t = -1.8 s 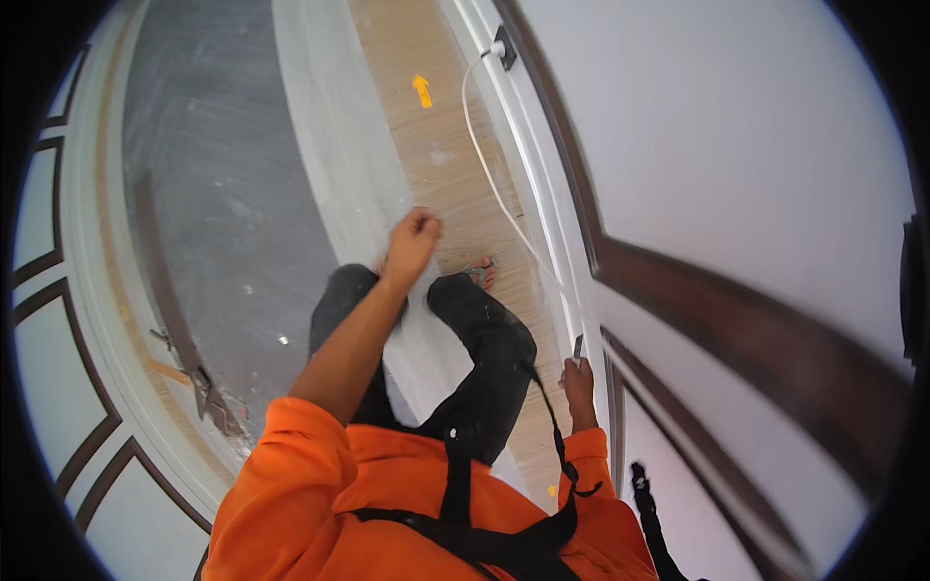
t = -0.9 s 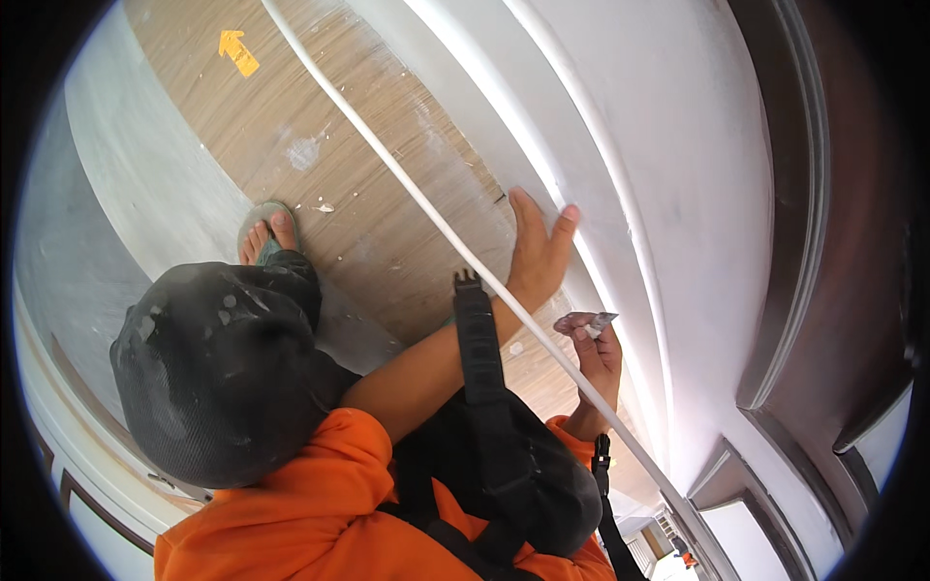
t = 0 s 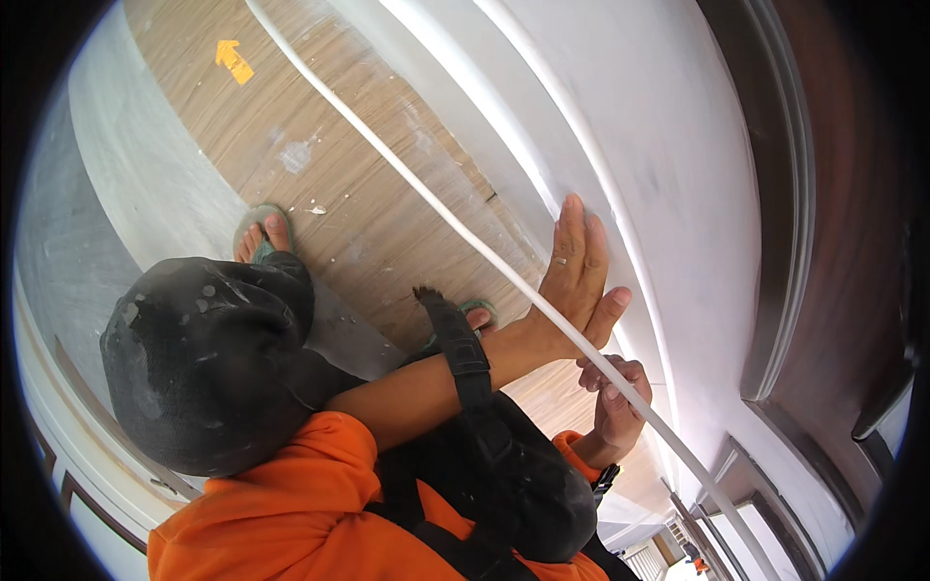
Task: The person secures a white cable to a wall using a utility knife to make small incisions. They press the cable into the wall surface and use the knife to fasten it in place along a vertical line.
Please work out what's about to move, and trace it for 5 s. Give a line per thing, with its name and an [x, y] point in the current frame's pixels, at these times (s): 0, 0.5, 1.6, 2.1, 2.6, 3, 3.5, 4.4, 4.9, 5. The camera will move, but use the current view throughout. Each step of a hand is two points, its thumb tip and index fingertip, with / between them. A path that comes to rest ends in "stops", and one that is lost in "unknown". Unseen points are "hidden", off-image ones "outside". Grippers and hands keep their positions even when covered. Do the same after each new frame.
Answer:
small utility knife blade with white wrapped handle: [612, 389] [633, 392] [587, 334] [573, 278] [606, 247] stops
left hand: [623, 292]/[589, 212] [597, 326]/[566, 244] [582, 276]/[579, 213] [542, 217]/[549, 210] [593, 268]/[583, 266] [583, 273]/[582, 265] [581, 269]/[583, 258] [588, 265]/[587, 267] stops
right hand: [608, 385]/[604, 375] [611, 388]/[602, 364] [587, 336]/[578, 329] [567, 288]/[614, 253] [596, 285]/[630, 252] [601, 293]/[624, 247] [590, 299]/[612, 259] [600, 293]/[620, 255] [595, 300]/[612, 258] [593, 298]/[610, 257]

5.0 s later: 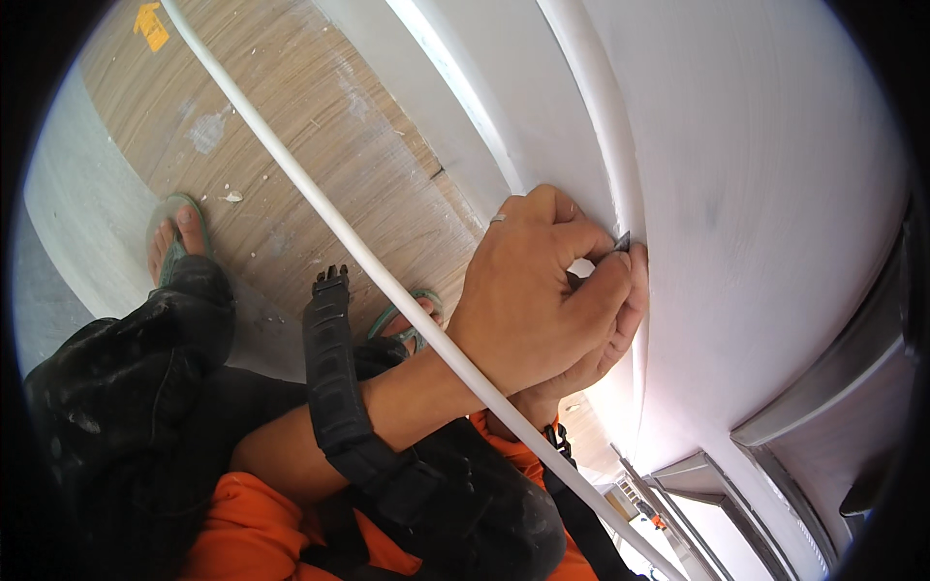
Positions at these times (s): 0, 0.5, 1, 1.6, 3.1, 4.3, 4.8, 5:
left hand: [604, 264]/[597, 263] [614, 264]/[600, 268] [603, 273]/[597, 271] [611, 275]/[603, 276] [599, 278]/[595, 274] stops

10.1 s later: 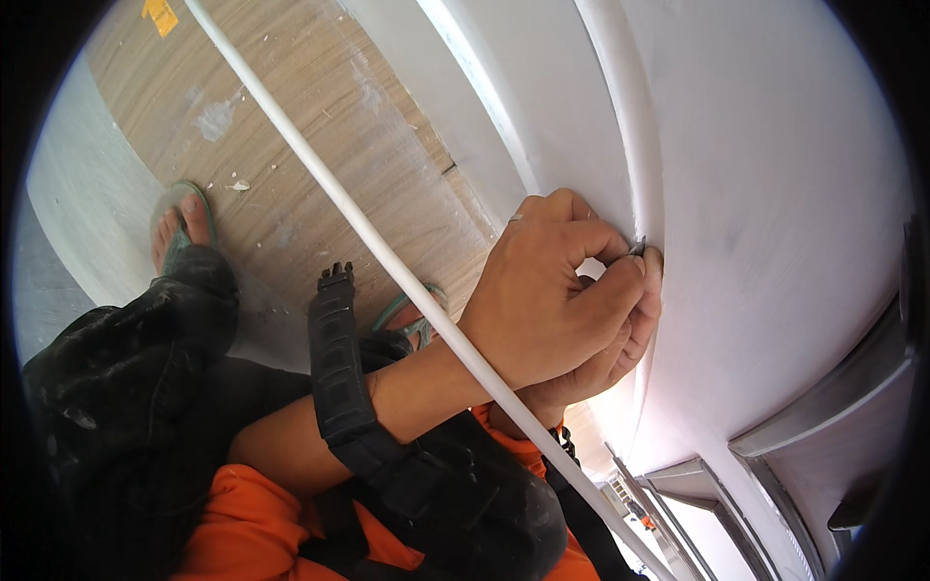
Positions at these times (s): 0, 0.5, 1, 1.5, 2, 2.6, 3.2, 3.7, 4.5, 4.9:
right hand: [629, 306]/[645, 251] [625, 305]/[639, 253] [618, 307]/[632, 255] [623, 308]/[633, 254] [614, 306]/[628, 256] [612, 302]/[624, 253] [613, 302]/[626, 252] [613, 302]/[627, 249] stops

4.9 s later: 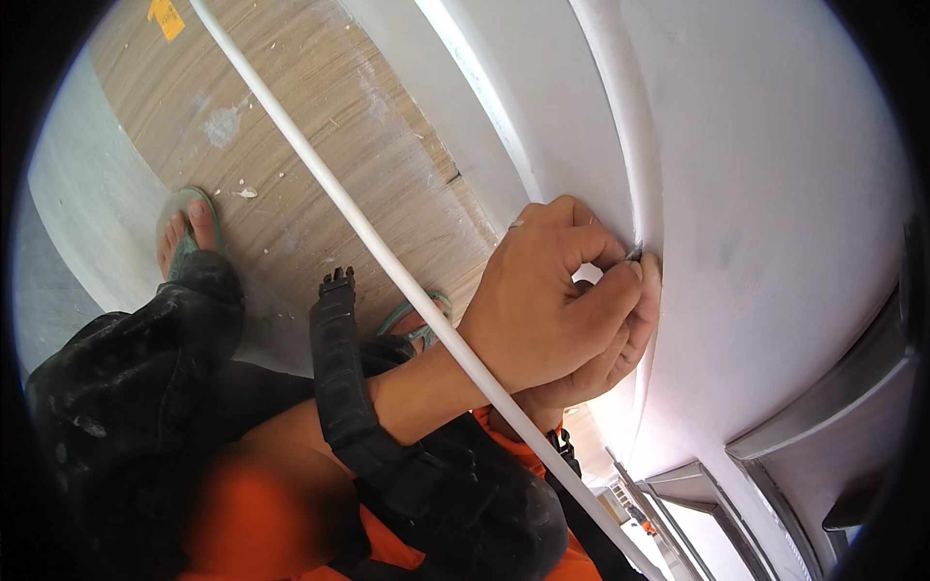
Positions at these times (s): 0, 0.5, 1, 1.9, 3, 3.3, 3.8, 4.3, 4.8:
small utility knife blade with white wrapped handle: [634, 254] [588, 368] [594, 373] [592, 382] [590, 411] [583, 361] [633, 264] stops
left hand: [610, 275]/[606, 278] [616, 284]/[602, 287] [616, 265]/[590, 269] [623, 256]/[607, 250] [566, 278]/[632, 251] [574, 257]/[601, 234] [613, 283]/[608, 279] [619, 289]/[615, 284] [617, 283]/[616, 284]
right hand: [618, 306]/[630, 255] [621, 343]/[638, 296] [613, 366]/[636, 323] [609, 375]/[633, 326] [615, 390]/[635, 349] [604, 354]/[628, 301] [622, 314]/[644, 262] [617, 314]/[634, 274] [610, 316]/[632, 274]

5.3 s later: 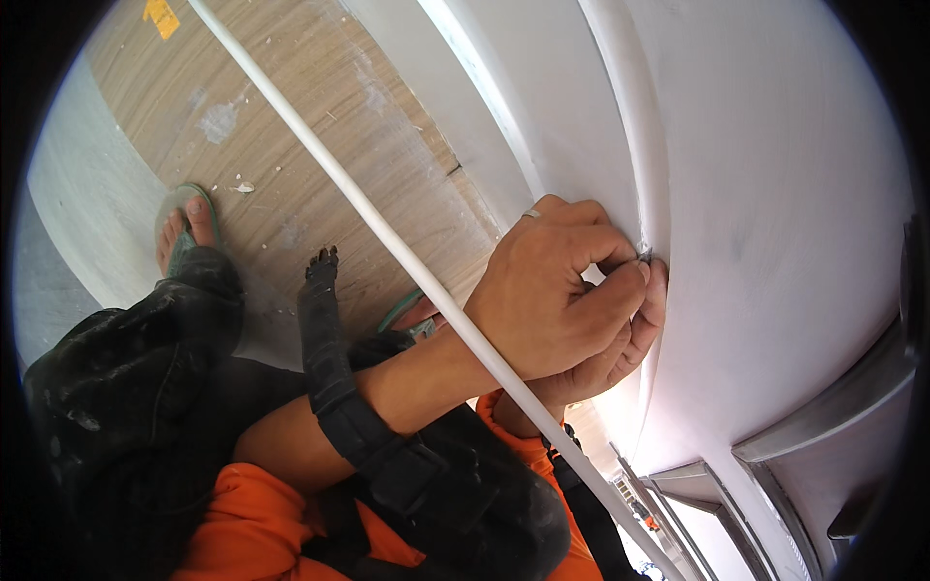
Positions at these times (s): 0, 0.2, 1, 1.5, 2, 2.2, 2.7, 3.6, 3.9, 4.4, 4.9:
right hand: [609, 312]/[635, 267] [618, 306]/[642, 263] [620, 311]/[643, 262] [627, 310]/[651, 260] [615, 308]/[641, 261] [631, 303]/[657, 258] [614, 307]/[640, 259] [618, 307]/[642, 260] [615, 311]/[634, 261] [610, 306]/[632, 259] [627, 309]/[654, 259]

